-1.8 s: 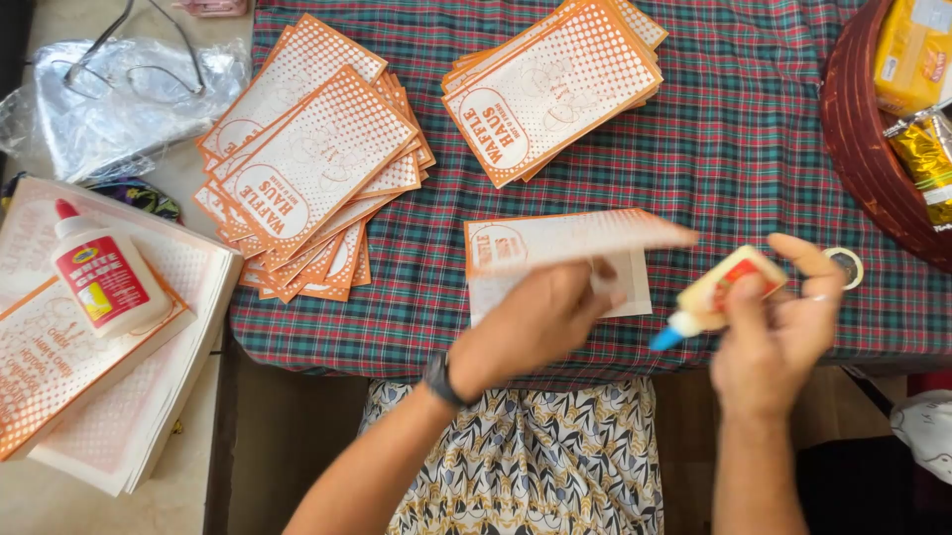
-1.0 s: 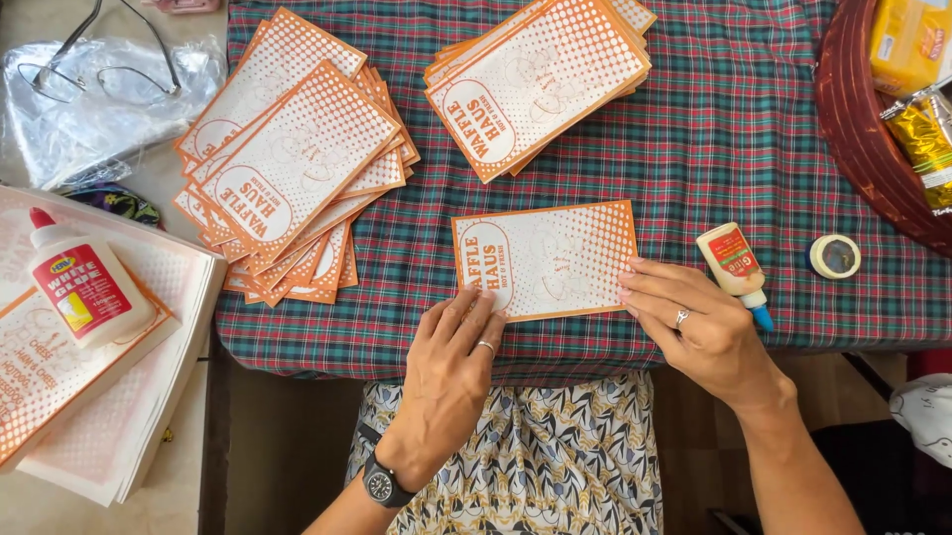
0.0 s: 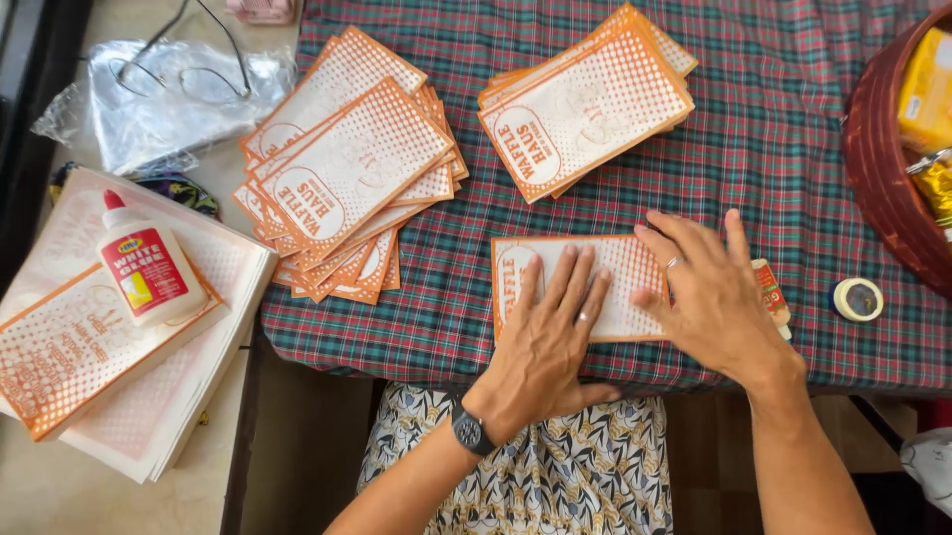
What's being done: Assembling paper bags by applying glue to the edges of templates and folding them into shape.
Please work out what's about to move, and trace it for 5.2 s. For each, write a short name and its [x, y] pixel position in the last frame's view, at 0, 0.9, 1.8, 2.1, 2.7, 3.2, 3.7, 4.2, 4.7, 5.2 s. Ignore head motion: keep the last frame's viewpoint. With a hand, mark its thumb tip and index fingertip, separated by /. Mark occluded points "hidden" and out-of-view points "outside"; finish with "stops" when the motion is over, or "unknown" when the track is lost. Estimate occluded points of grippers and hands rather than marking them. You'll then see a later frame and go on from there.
orange and white Waffle Haus paper bag: [580, 288] [570, 252] [573, 261] stops
left hand: [621, 398]/[608, 272] [583, 297]/[581, 262] [583, 311]/[576, 301] [583, 304]/[577, 297] [577, 300]/[581, 290] [571, 291]/[581, 316] [570, 299]/[582, 309] [567, 295]/[580, 320] [571, 302]/[583, 298] [565, 303]/[580, 312]
right hand: [631, 298]/[638, 228] [579, 301]/[572, 285] [665, 290]/[665, 261] [656, 302]/[664, 272] [683, 297]/[682, 274] [689, 301]/[681, 294] [683, 301]/[676, 294] stops

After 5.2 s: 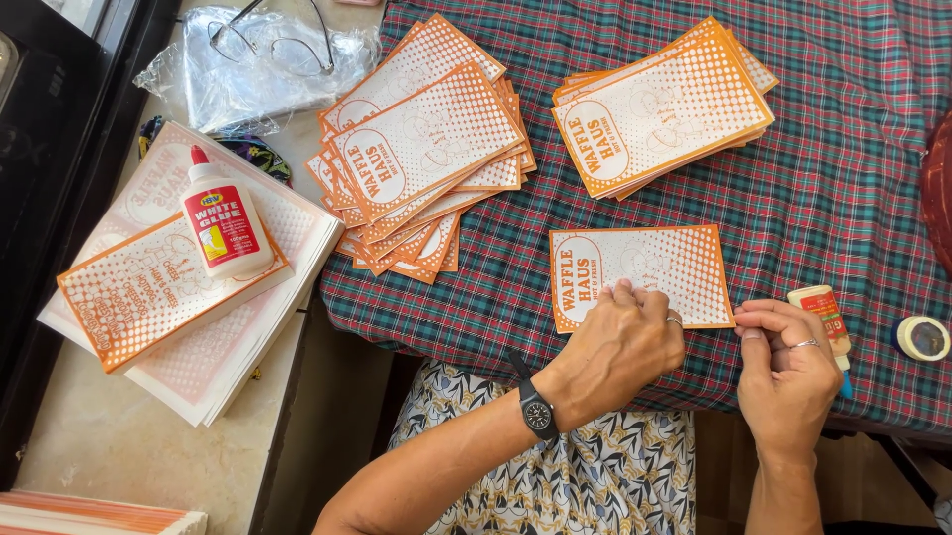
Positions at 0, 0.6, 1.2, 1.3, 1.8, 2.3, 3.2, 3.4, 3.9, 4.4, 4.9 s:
small glue bottle with blue nozzle: [821, 320] [821, 320] [821, 320] [821, 320] [821, 320] [821, 320] [821, 320] [821, 320] [821, 320] [821, 320] [861, 278]
orange and white Waffle Haus paper bag: [641, 278] [640, 278] [638, 278] [638, 278] [638, 276] [639, 272] [637, 271] [639, 272] [639, 266] [633, 261] [626, 261]
left hand: [629, 312]/[643, 323] [630, 312]/[641, 331] [639, 308]/[650, 311] [635, 306]/[649, 302] [637, 304]/[646, 291] [637, 311]/[650, 297] [639, 306]/[649, 294] [644, 308]/[653, 299] [631, 290]/[647, 297] [661, 322]/[678, 301] [684, 296]/[681, 233]
right hand: [752, 320]/[740, 318] [754, 319]/[741, 318] [752, 319]/[738, 318] [752, 320]/[738, 319] [750, 319]/[738, 316] [753, 316]/[739, 315] [729, 317]/[732, 309] [725, 314]/[732, 306] [727, 316]/[726, 314] [768, 301]/[755, 289] [840, 280]/[879, 270]

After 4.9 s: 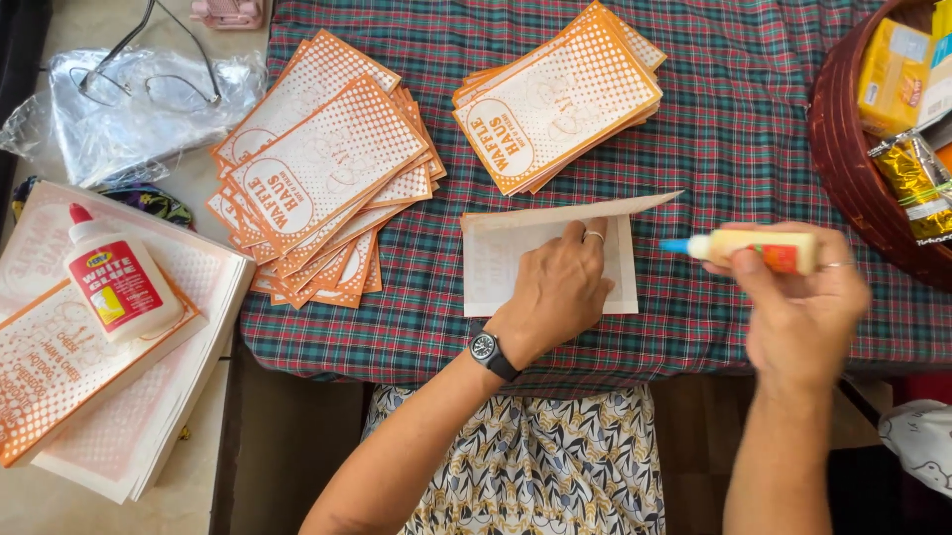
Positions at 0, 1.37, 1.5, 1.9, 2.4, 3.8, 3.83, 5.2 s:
small glue bottle with blue nozzle: [751, 250] [687, 303] [637, 310] [521, 319] [712, 258] [719, 252] stops
left hand: [610, 284]/[596, 224] [598, 270]/[598, 234] [592, 263]/[593, 245] [595, 250]/[588, 256] [562, 318]/[575, 313] [484, 333]/[490, 338] [484, 332]/[491, 337] [588, 308]/[562, 224]
right hand: [739, 252]/[771, 237] [666, 306]/[685, 297] [620, 311]/[640, 300] [501, 320]/[518, 307] [710, 254]/[740, 211] [602, 321]/[607, 229] [603, 320]/[607, 228] [613, 307]/[597, 215]

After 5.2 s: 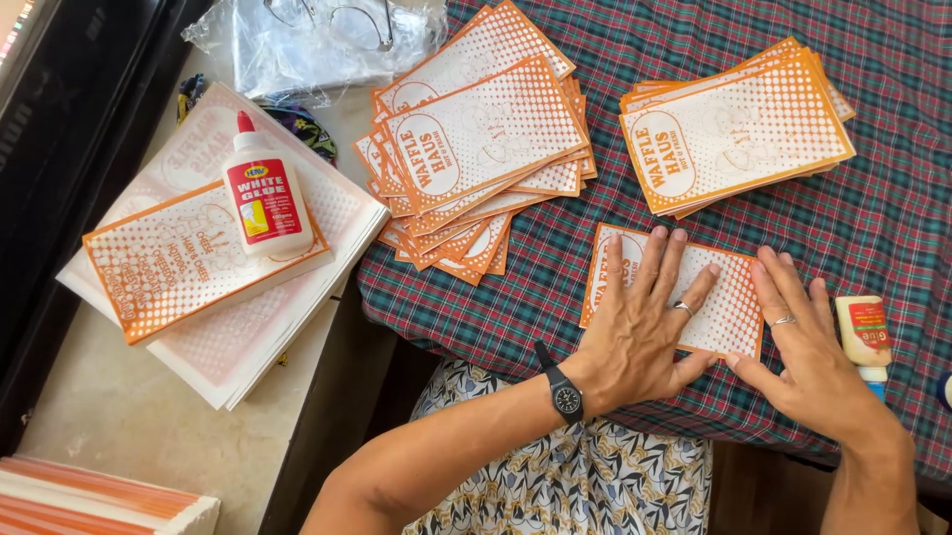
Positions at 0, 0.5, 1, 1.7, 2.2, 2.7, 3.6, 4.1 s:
orange and white Waffle Haus paper bag: [672, 293] [672, 291] [676, 290] [677, 291] [676, 293] [679, 292] [503, 118] [498, 129]
orange and white Waffle Haus paper bag: [736, 138] [736, 138] [736, 138] [736, 138] [736, 138] [737, 127] [695, 292] [699, 296]
left hand: [718, 357]/[716, 264] [722, 356]/[716, 265] [726, 355]/[721, 260] [730, 357]/[726, 269] [728, 357]/[735, 282] [736, 375]/[729, 282] [587, 185]/[525, 113] [676, 340]/[705, 324]
right hand: [732, 361]/[754, 264] [729, 355]/[756, 267] [729, 352]/[759, 264] [730, 350]/[763, 263] [727, 350]/[764, 263] [796, 212]/[796, 180] [730, 348]/[739, 329] [856, 353]/[880, 335]

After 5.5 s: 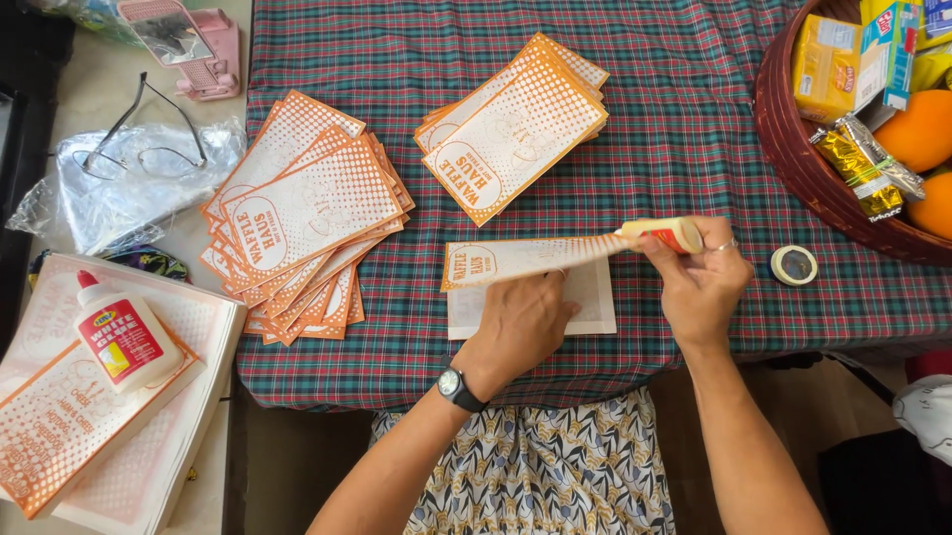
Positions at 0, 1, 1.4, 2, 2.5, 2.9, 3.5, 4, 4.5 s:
small glue bottle with blue nozzle: [660, 236] [680, 307] [587, 321] [587, 322] [674, 264] stops
orange and white Waffle Haus paper bag: [533, 275] [537, 273] [536, 274] [531, 274] [530, 293] [527, 292] [533, 291] [522, 297] [386, 267]
orange and white Waffle Haus paper bag: [515, 138] [515, 138] [515, 138] [515, 138] [515, 138] [515, 138] [515, 138] [515, 138] [559, 214]
left hand: [569, 305]/[558, 272] [582, 317]/[572, 250] [556, 272]/[553, 271] [562, 284]/[566, 278] [468, 348]/[484, 329] [475, 350]/[486, 332] [583, 304]/[572, 247] [584, 366]/[444, 252] [319, 293]/[348, 233]
right hand: [644, 233]/[667, 226] [669, 314]/[692, 302] [581, 326]/[598, 316] [599, 325]/[618, 309] [631, 299]/[627, 306] [593, 342]/[589, 334] [585, 332]/[576, 251] [575, 282]/[595, 239] [566, 239]/[547, 233]

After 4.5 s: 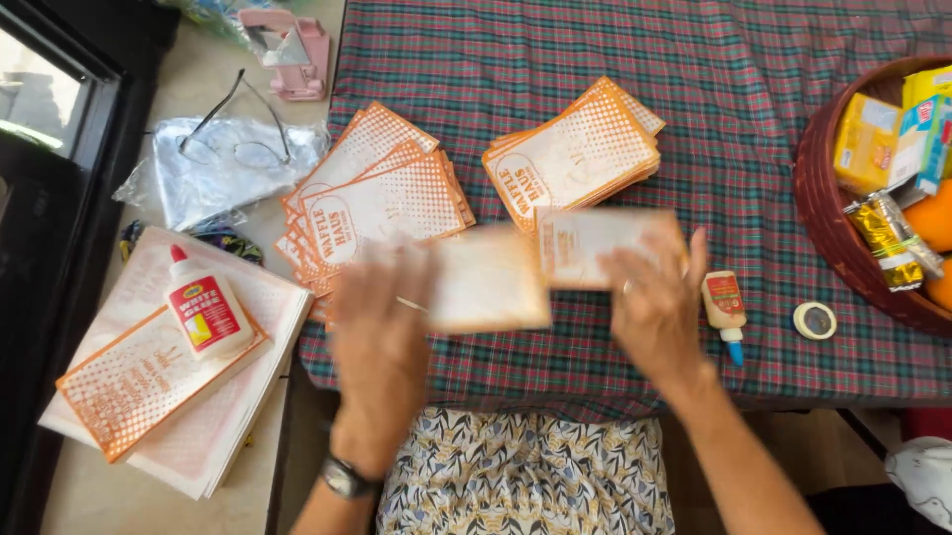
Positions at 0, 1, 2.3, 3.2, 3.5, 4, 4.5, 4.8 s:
small glue bottle with blue nozzle: [724, 306] [768, 299] [725, 312] [579, 323] [722, 291] [723, 277] stops
orange and white Waffle Haus paper bag: [458, 279] [385, 212] stops
orange and white Waffle Haus paper bag: [610, 248] [597, 278] [591, 284] [589, 265] [574, 285] stops
left hand: [408, 299]/[442, 251] [579, 291]/[562, 305] [638, 322]/[620, 264] [619, 260]/[602, 292] [606, 309]/[592, 298] [536, 332]/[544, 327] [568, 329]/[565, 317] [618, 319]/[607, 265]
right hand: [615, 272]/[598, 265] [764, 305]/[787, 300] [712, 315]/[731, 307] [574, 331]/[584, 322] [725, 279]/[754, 262] [631, 344]/[623, 342] [621, 313]/[626, 269] [622, 329]/[637, 266]

